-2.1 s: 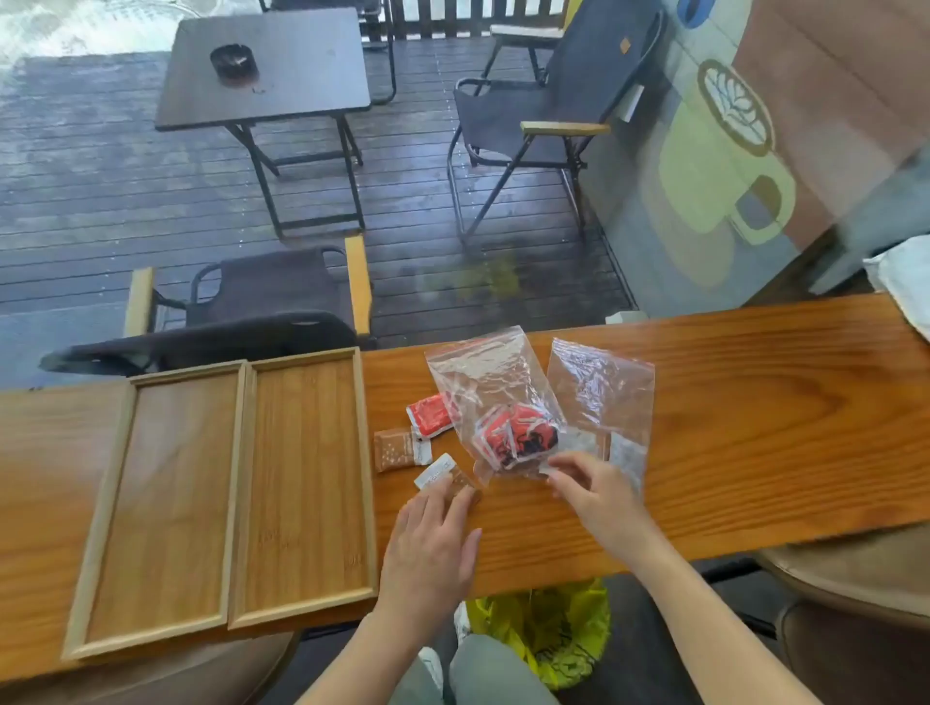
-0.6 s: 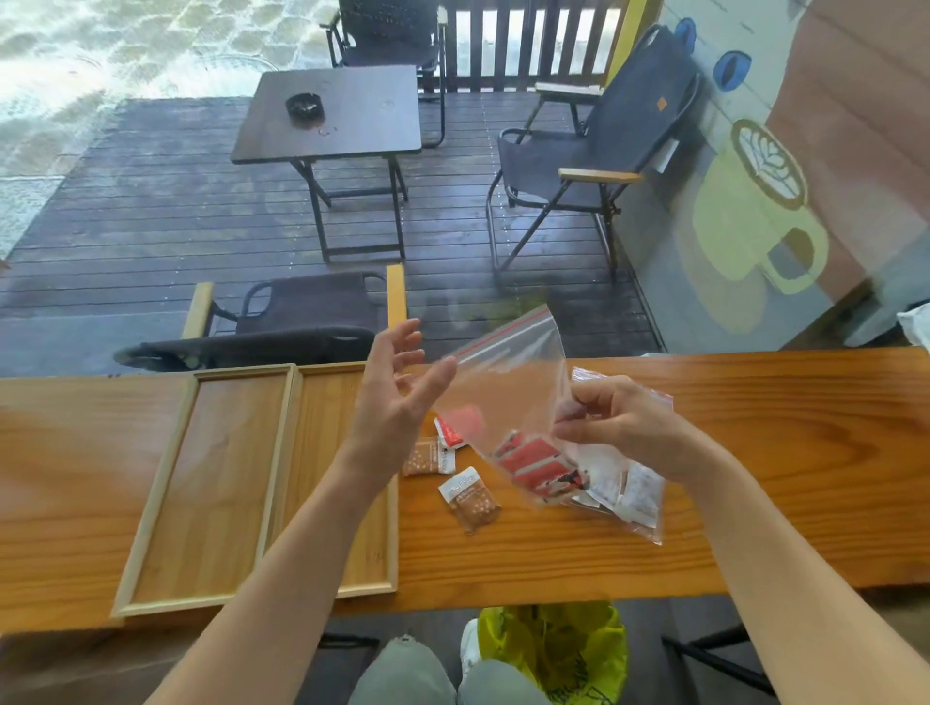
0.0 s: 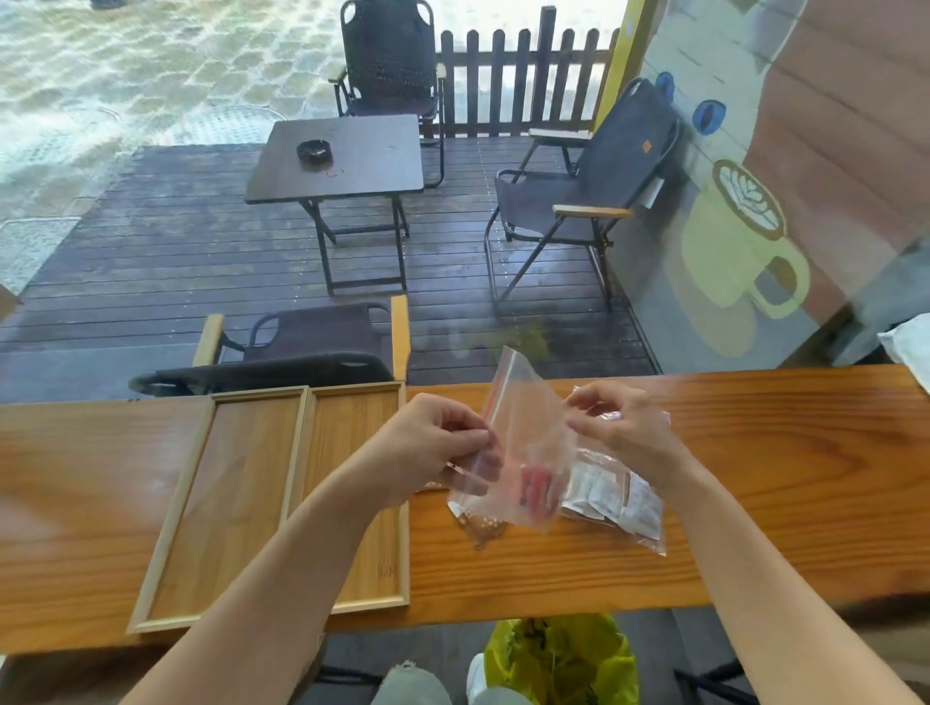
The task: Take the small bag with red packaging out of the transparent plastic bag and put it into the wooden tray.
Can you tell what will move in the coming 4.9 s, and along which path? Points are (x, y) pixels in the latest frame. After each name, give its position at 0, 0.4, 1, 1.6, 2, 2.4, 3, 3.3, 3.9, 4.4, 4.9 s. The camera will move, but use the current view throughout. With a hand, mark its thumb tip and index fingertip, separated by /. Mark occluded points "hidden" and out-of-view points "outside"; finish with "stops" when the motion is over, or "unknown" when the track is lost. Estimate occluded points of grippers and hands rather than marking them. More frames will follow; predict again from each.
clear zip bag (red packets' bag): (516, 443) (487, 436) (486, 470) (498, 441) (482, 438) (521, 455) (506, 468) (504, 471) (486, 446) (462, 435) (432, 450)
bunch of red and black packets: (533, 488) (479, 483) (479, 534) hidden hidden hidden (495, 486) (492, 481) (487, 487) (458, 490) (430, 513)
left hand: (493, 434)/(504, 443) (507, 426)/(509, 439) (541, 454)/(522, 469) (526, 479)/(525, 498) (522, 481)/(514, 509) (507, 488)/(498, 463) (493, 465)/(492, 437) (498, 444)/(488, 460) (433, 436)/(429, 446) (447, 475)/(451, 483) (386, 466)/(379, 473)
right hand: (563, 417)/(561, 411) (512, 452)/(521, 453) (524, 490)/(521, 498) (521, 494)/(528, 516) (526, 489)/(550, 518) (493, 489)/(504, 493) (503, 480)/(509, 471) (507, 451)/(523, 482) (523, 416)/(529, 450) (491, 412)/(491, 453) (463, 490)/(451, 455)

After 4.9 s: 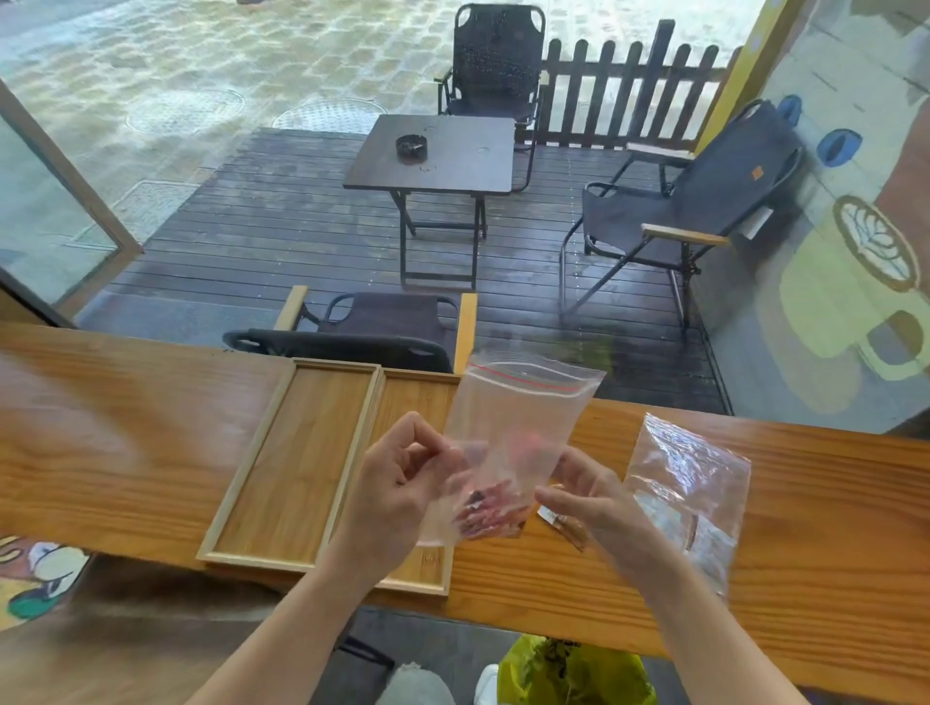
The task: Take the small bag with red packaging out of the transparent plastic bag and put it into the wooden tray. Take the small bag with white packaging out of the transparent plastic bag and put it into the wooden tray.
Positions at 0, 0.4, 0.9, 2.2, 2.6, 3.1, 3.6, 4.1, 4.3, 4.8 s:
clear zip bag (red packets' bag): (504, 448) (393, 467) (352, 443) (270, 409) (224, 403) (202, 418) (375, 439) (701, 484) (796, 525) (826, 561)
bunch of red and black packets: (490, 510) (444, 533) (428, 518) (403, 426) stops
left hand: (461, 454)/(453, 460) (370, 450)/(372, 458) (355, 441)/(356, 446) (335, 448)/(339, 452) (329, 414)/(331, 423) (330, 396)/(337, 405) (441, 516)/(448, 514) (541, 552)/(531, 503) (552, 547)/(520, 526) (545, 556)/(515, 520)
right hand: (528, 494)/(516, 457) (455, 498)/(455, 506) (429, 480)/(435, 479) (417, 457)/(419, 471) (410, 422)/(410, 437) (439, 396)/(426, 418) (503, 482)/(491, 508) (721, 545)/(716, 552) (799, 582)/(791, 588) (837, 618)/(837, 624)

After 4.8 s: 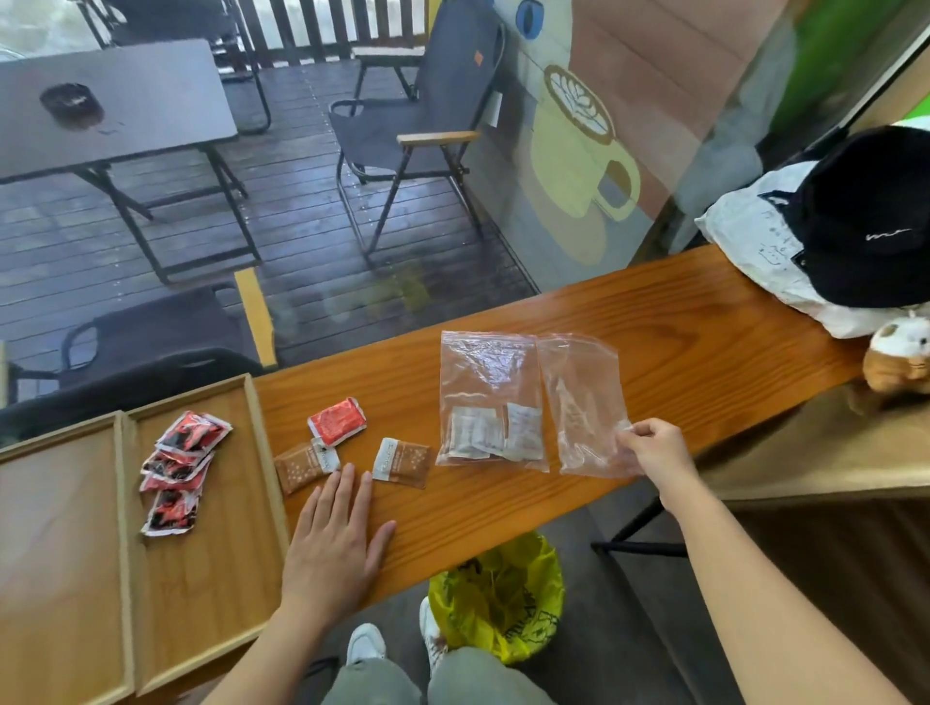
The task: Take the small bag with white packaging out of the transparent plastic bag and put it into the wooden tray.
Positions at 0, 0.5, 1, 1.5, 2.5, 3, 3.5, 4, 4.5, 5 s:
clear zip bag (red packets' bag): (586, 404) (624, 405) stops
clear zip bag (white packets' bag): (491, 400) (491, 400) (496, 402) (448, 390) (371, 464) (369, 476) (365, 486) (380, 487) (374, 471) (388, 479)
bunch of white and brown packets: (494, 433) (494, 433) (486, 439) (445, 442) (355, 508) (351, 529) (351, 551) (374, 546) (363, 509) (369, 521)
left hand: (390, 515)/(358, 493) (389, 511)/(359, 484) (388, 511)/(360, 489) (378, 477)/(363, 455) (329, 434)/(344, 447) (369, 451)/(364, 451) (376, 495)/(368, 502) (366, 507)/(370, 519) (346, 462)/(339, 482) (375, 439)/(375, 446)
right hand: (619, 431)/(621, 434) (508, 393)/(510, 389) (495, 415)/(532, 408) (457, 402)/(464, 415) (359, 411)/(378, 454) (357, 459)/(361, 479) (337, 486)/(360, 496) (339, 509)/(359, 513) (393, 459)/(415, 474) (360, 469)/(382, 494)

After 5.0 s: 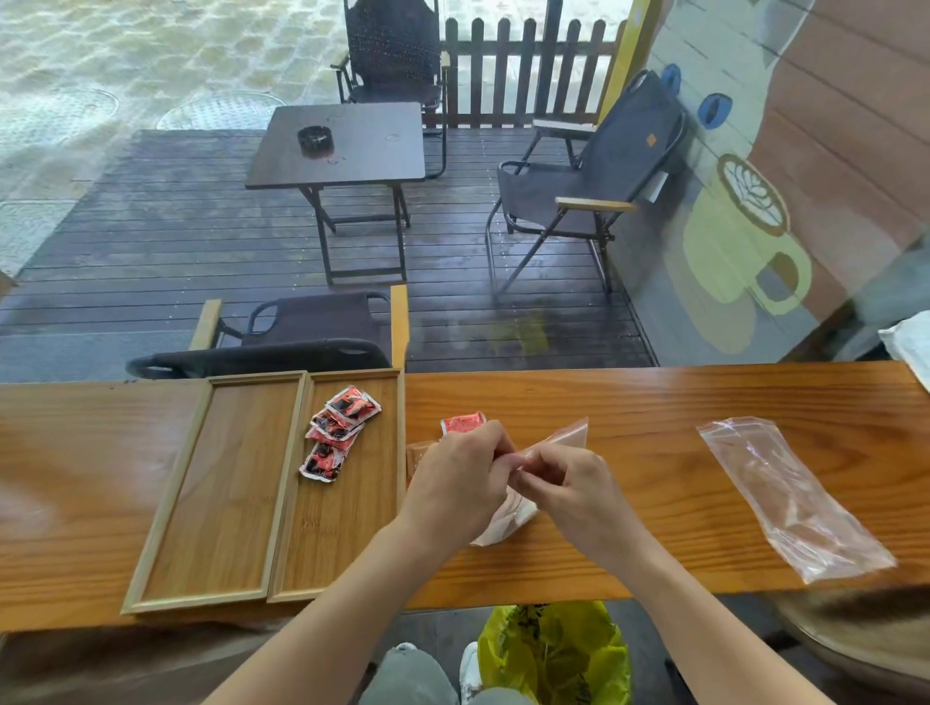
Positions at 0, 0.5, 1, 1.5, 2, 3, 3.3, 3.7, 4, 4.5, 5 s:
clear zip bag (white packets' bag): (526, 487) (513, 499) (495, 474) (431, 442) (284, 490) (245, 486) (241, 485) (219, 487) (187, 475) (172, 497) (176, 497)
bunch of white and brown packets: (504, 517) (514, 528) (502, 518) (445, 483) (339, 547) (304, 543) (293, 541) (265, 542) (245, 524) (217, 457) (231, 441)
left hand: (523, 448)/(519, 455) (509, 445)/(512, 446) (486, 437)/(454, 402) (426, 467)/(424, 444) (234, 480)/(237, 480) (223, 510)/(214, 510) (208, 512)/(211, 515) (211, 560)/(197, 558) (174, 526)/(170, 538) (157, 566)/(162, 553) (169, 505)/(171, 525)
right hand: (503, 470)/(521, 497) (504, 465)/(527, 484) (518, 414)/(541, 454) (503, 378)/(500, 410) (364, 504)/(359, 498) (271, 490)/(274, 494) (282, 529)/(295, 499) (267, 560)/(270, 560) (237, 524)/(240, 535) (215, 538)/(238, 539) (248, 504)/(242, 520)

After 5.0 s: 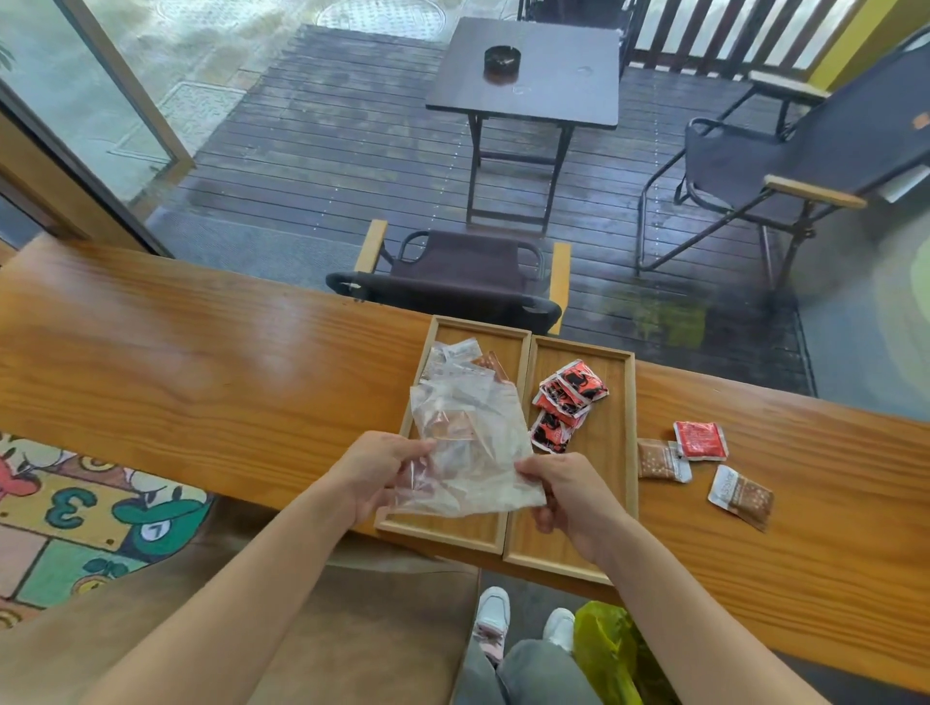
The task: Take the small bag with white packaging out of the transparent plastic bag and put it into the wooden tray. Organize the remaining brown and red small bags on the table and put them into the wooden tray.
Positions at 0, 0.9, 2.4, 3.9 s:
clear zip bag (white packets' bag): (465, 448) (524, 463) outside outside
brown packet with white end: (663, 461) (663, 461) (663, 461) (684, 476)
brown packet with white end: (741, 497) (741, 497) (741, 497) (718, 443)
left hand: (436, 446)/(438, 466) (516, 445)/(505, 475) (800, 567)/(761, 523) (683, 473)/(674, 450)
right hand: (513, 467)/(513, 484) (580, 467)/(578, 484) outside (717, 450)/(728, 448)

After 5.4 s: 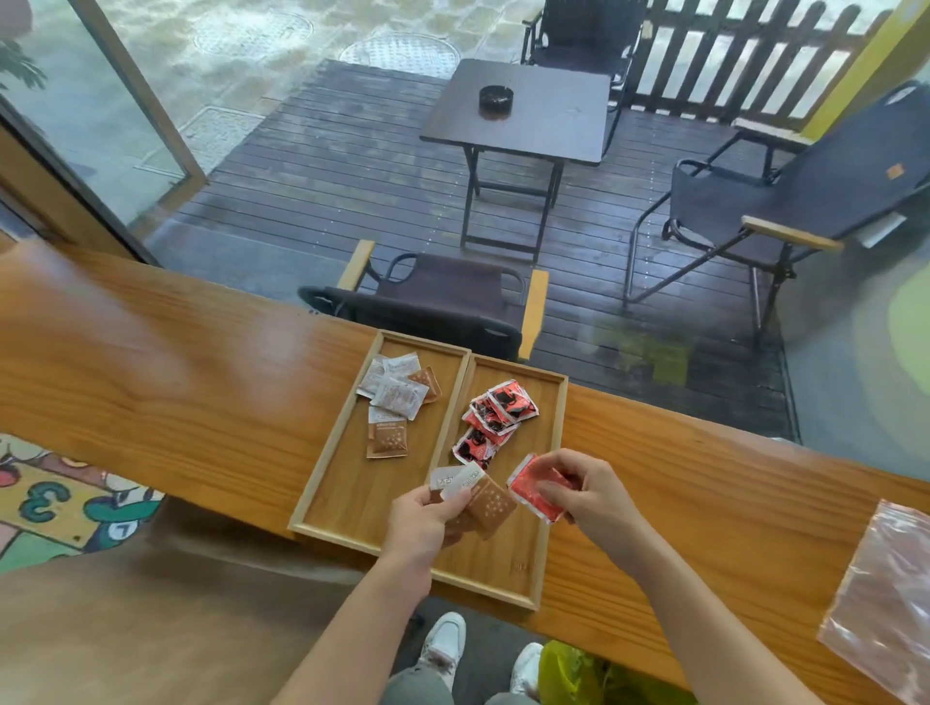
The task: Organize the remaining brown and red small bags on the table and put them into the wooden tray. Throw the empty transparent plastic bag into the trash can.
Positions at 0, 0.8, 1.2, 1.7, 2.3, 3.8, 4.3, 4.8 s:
clear zip bag (red packets' bag): (904, 589) (904, 589) (904, 589) (904, 589) outside outside outside hidden
clear zip bag (white packets' bag): (883, 599) (883, 599) (883, 599) (883, 599) (874, 614) outside outside hidden
red sauce packet: (539, 487) (505, 499) (508, 496) (508, 496) (508, 496) (508, 496) (508, 496) hidden
brown packet with white end: (462, 496) (383, 462) hidden hidden hidden hidden hidden hidden
brown packet with white end: (481, 496) (390, 467) hidden hidden hidden hidden hidden hidden
left hand: (467, 490)/(468, 485) (387, 447)/(358, 439) (445, 447)/(425, 410) (720, 544)/(707, 486) (742, 565)/(694, 522) (713, 574)/(714, 519) (709, 572)/(716, 520) unknown
right hand: (534, 483)/(525, 470) (508, 479)/(513, 477) (575, 473)/(579, 460) (906, 607)/outside outside outside outside unknown

